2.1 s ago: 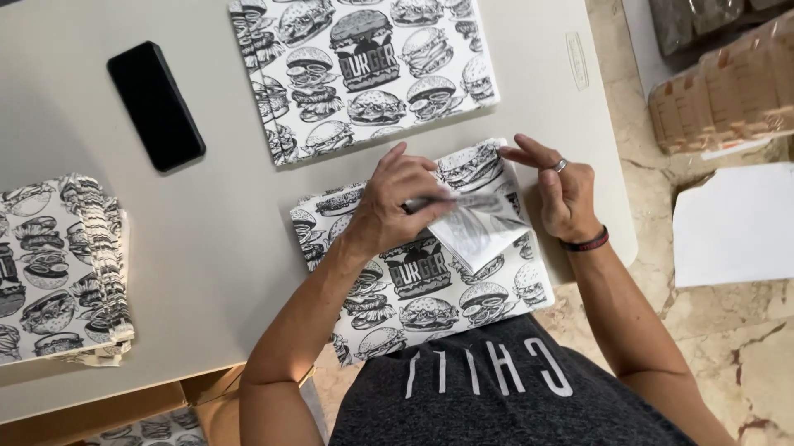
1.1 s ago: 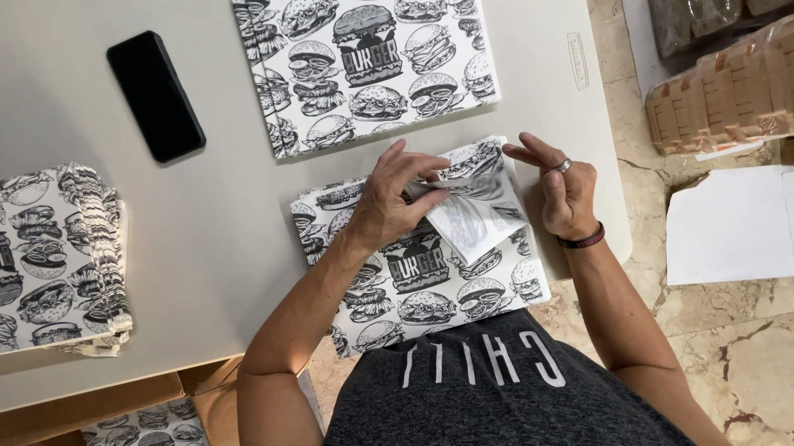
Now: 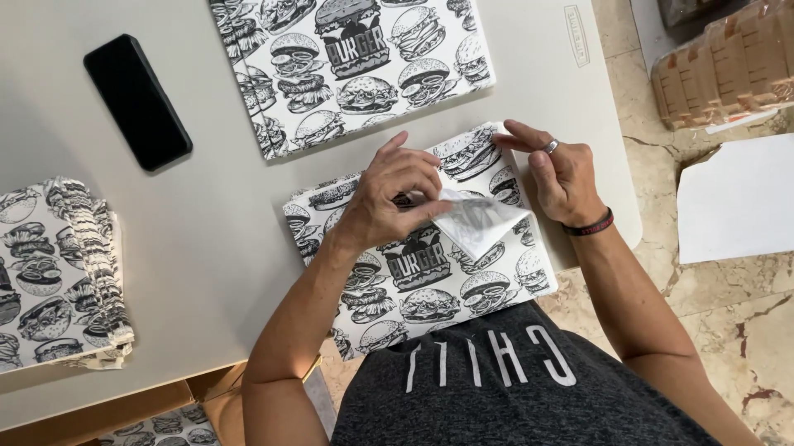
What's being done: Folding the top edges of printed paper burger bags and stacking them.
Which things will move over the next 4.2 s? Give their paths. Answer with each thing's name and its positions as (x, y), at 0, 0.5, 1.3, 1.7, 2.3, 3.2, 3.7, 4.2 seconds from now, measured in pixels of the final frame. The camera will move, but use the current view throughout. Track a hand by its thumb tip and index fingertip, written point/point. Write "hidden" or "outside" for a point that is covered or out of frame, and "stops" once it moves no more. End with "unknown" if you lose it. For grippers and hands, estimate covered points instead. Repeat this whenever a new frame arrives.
left hand: (451, 208)/(436, 202) (450, 191)/(439, 180) (452, 205)/(437, 199) (453, 192)/(431, 192) (450, 186)/(433, 194) (446, 182)/(429, 191) (443, 180)/(430, 186) (443, 180)/(428, 152)
right hand: (538, 153)/(505, 122) (525, 171)/(490, 132) (533, 152)/(506, 118) (523, 169)/(487, 131) (533, 153)/(499, 122) (526, 170)/(489, 135) (543, 152)/(508, 121) (543, 160)/(509, 124)

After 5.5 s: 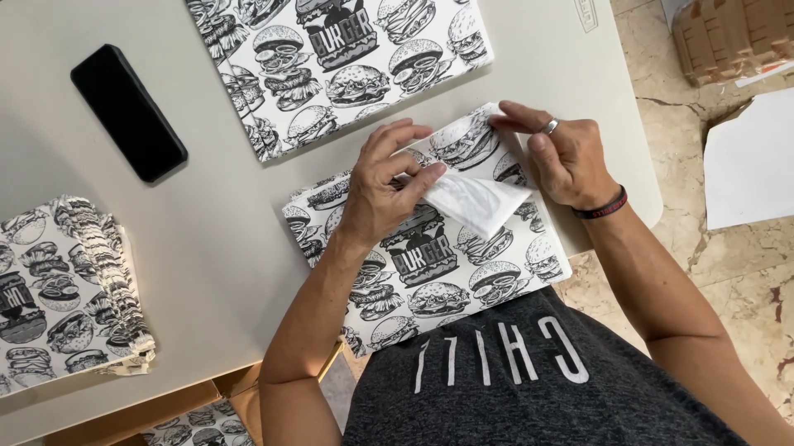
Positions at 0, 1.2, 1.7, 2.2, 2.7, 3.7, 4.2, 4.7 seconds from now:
right hand: (536, 131)/(496, 102) (526, 146)/(484, 117) (545, 124)/(508, 95) (528, 145)/(484, 113) (544, 127)/(506, 97) (535, 141)/(490, 107) (544, 131)/(505, 101) (555, 130)/(517, 97)

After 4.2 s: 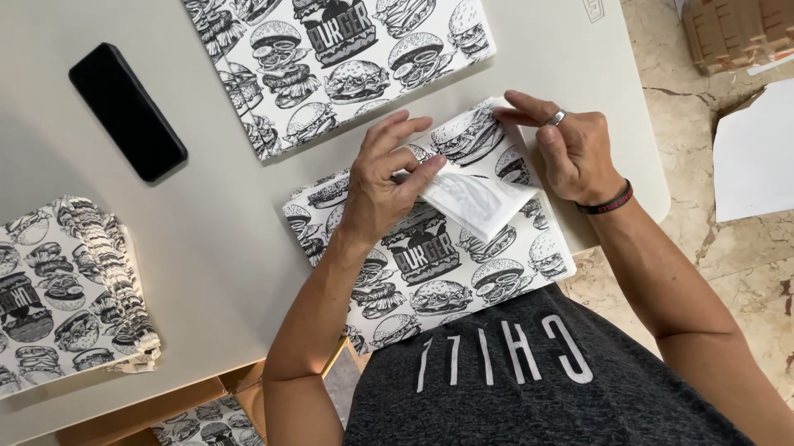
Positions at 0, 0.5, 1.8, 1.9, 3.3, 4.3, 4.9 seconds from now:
bundle of burger-print paper bags: (428, 228) (428, 229) (421, 273) (406, 270) (374, 270) (284, 28) (291, 12)
left hand: (445, 159)/(421, 180) (434, 165)/(424, 170) (322, 249)/(248, 224) (313, 279)/(262, 259) (281, 296)/(288, 286) (202, 71)/(199, 64) (215, 69)/(189, 49)
right hand: (547, 126)/(507, 95) (558, 125)/(519, 91) (505, 180)/(504, 179) (489, 183)/(493, 181) (586, 189)/(576, 151) outside outside

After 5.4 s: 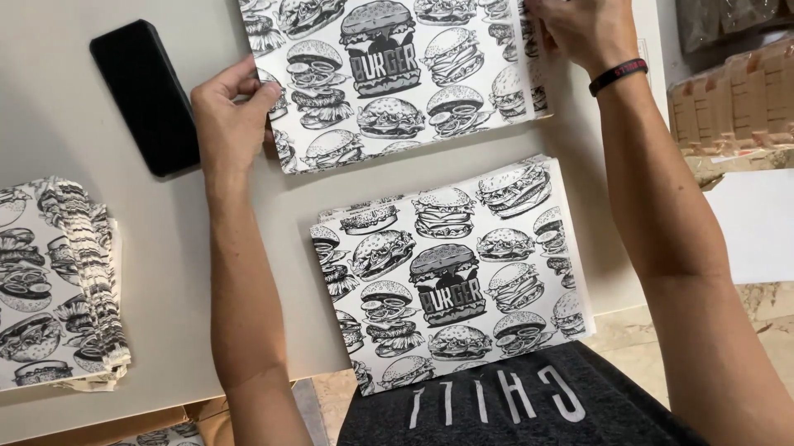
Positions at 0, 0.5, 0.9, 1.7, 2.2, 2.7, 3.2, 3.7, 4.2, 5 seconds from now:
bundle of burger-print paper bags: (388, 48) (386, 56) (419, 96) stops
left hand: (274, 86)/(256, 53) (272, 87)/(279, 68) (410, 193)/(395, 162) (527, 212)/(510, 167) (524, 210)/(504, 216) (517, 211)/(513, 186) (521, 209)/(497, 216) (518, 212)/(515, 185) (527, 208)/(493, 226) (516, 209)/(497, 231)
right hand: (546, 6)/(558, 36) (552, 2)/(563, 33) (601, 91)/(598, 121) (577, 241)/(559, 188) (598, 222)/(570, 168) (593, 210)/(582, 169) (574, 203)/(556, 177) (630, 234)/(583, 166) (606, 216)/(573, 164) (598, 214)/(582, 169)

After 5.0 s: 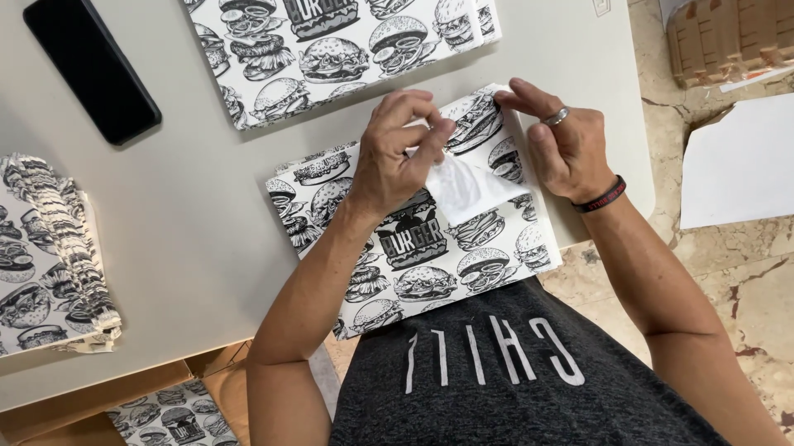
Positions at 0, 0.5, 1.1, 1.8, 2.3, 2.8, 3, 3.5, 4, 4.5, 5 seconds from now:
left hand: (449, 131)/(442, 161) (460, 136)/(444, 133) (461, 131)/(438, 151) (460, 133)/(438, 155) (460, 141)/(442, 98) (459, 134)/(438, 154) (460, 135)/(448, 129) (459, 133)/(440, 150) (463, 142)/(449, 135) (459, 135)/(436, 154) (450, 132)/(435, 117)
right hand: (534, 128)/(518, 82) (535, 135)/(507, 83) (529, 127)/(503, 80) (533, 127)/(515, 83) (551, 128)/(530, 80) (530, 132)/(511, 86) (544, 131)/(526, 81) (532, 134)/(511, 86) (551, 126)/(529, 78) (530, 133)/(511, 88) (540, 131)/(522, 81)

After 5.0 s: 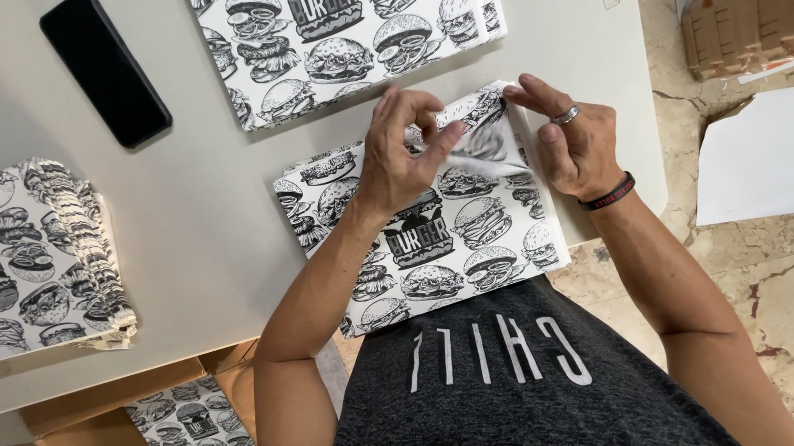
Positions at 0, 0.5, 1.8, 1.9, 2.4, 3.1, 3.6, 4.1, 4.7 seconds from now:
left hand: (454, 130)/(439, 115) (462, 129)/(440, 150) (449, 123)/(443, 138) (460, 126)/(446, 142) (462, 126)/(433, 149) (466, 124)/(435, 148) (456, 121)/(442, 135) (463, 123)/(436, 149) (459, 124)/(440, 148)
right hand: (546, 128)/(527, 77) (535, 132)/(516, 85) (547, 131)/(528, 78) (544, 131)/(525, 79) (535, 135)/(510, 81) (535, 129)/(511, 76) (543, 133)/(518, 78) (534, 134)/(508, 83) (537, 131)/(518, 83)

